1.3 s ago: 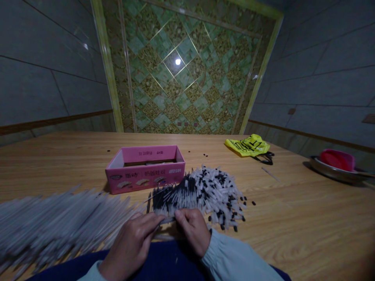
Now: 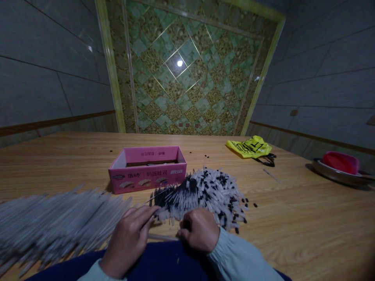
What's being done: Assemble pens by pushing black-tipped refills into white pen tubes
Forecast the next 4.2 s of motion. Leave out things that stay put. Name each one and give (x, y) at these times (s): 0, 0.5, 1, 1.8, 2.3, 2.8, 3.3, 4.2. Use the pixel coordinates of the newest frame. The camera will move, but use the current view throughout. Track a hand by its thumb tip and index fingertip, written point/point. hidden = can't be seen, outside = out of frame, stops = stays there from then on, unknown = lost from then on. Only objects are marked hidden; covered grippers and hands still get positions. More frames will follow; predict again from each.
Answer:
translucent white pen tube: (152, 221) (152, 220) (138, 208) (143, 211) (147, 212) (147, 212) (147, 213) (148, 216)
translucent pen cap: hidden hidden (174, 228) (172, 224) (171, 224) (172, 222) stops
left hand: (152, 220)/(160, 210) (152, 219)/(160, 208) (141, 203)/(141, 198) (146, 204)/(143, 203) (152, 207)/(143, 204) (153, 208)/(144, 203) (154, 210)/(148, 210) (157, 214)/(147, 216)
right hand: (181, 231)/(187, 229) (185, 218)/(187, 220) (181, 227)/(185, 224) (172, 230)/(173, 225) (173, 228)/(173, 225) (176, 227)/(174, 223) (175, 222)/(172, 218) (176, 222)/(173, 221)

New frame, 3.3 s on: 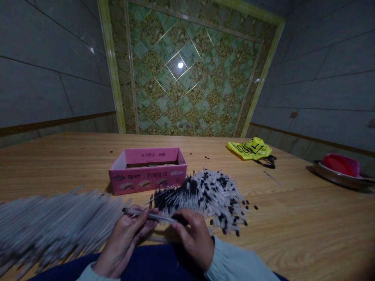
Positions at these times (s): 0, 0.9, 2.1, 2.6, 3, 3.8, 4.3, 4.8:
translucent white pen tube: (147, 215) (148, 218) (168, 160) (152, 164) (156, 165) hidden hidden hidden
translucent white pen tube: hidden hidden hidden hidden hidden (144, 207) (144, 209) (134, 206)
black-tipped pen refill: hidden hidden hidden hidden hidden hidden (174, 206) (163, 225)
translucent pen cap: (172, 221) (171, 223) (185, 168) hidden hidden hidden hidden hidden
left hand: (154, 212)/(148, 211) (158, 216)/(147, 218) (143, 210)/(143, 213) (133, 222)/(134, 217) (132, 223)/(133, 223) (149, 207)/(148, 202) (148, 208)/(147, 206) (137, 207)/(136, 203)
right hand: (175, 225)/(172, 220) (176, 224)/(173, 223) (182, 167)/(180, 166) (161, 162)/(161, 164) (163, 178)/(161, 178) (181, 210)/(179, 213) (180, 211)/(173, 207) (190, 230)/(184, 233)

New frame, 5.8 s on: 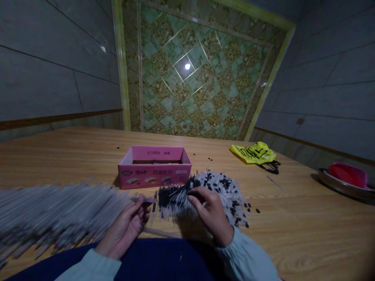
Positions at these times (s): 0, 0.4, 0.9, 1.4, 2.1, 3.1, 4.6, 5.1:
translucent white pen tube: (142, 200) (143, 200) (143, 201) (149, 204) (151, 206) stops
left hand: (146, 202)/(145, 200) (143, 202)/(144, 200) (146, 202)/(145, 201) (154, 202)/(152, 206) (158, 202)/(153, 204) stops
right hand: (191, 200)/(188, 200) (217, 216)/(211, 215) (210, 214)/(208, 211) (168, 218)/(167, 216) (167, 219)/(172, 217) (169, 220)/(172, 216) (173, 214)/(173, 223) (174, 212)/(173, 227)

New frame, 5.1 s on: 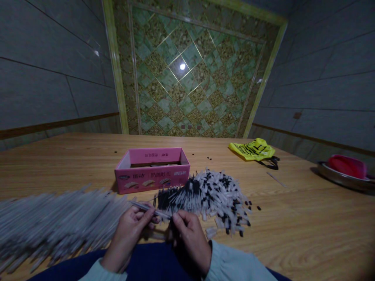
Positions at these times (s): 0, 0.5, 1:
small black pen end plug: (172, 219) (170, 219) (161, 221)
right hand: (174, 215)/(173, 230) (171, 218)/(172, 223) (185, 207)/(182, 205)

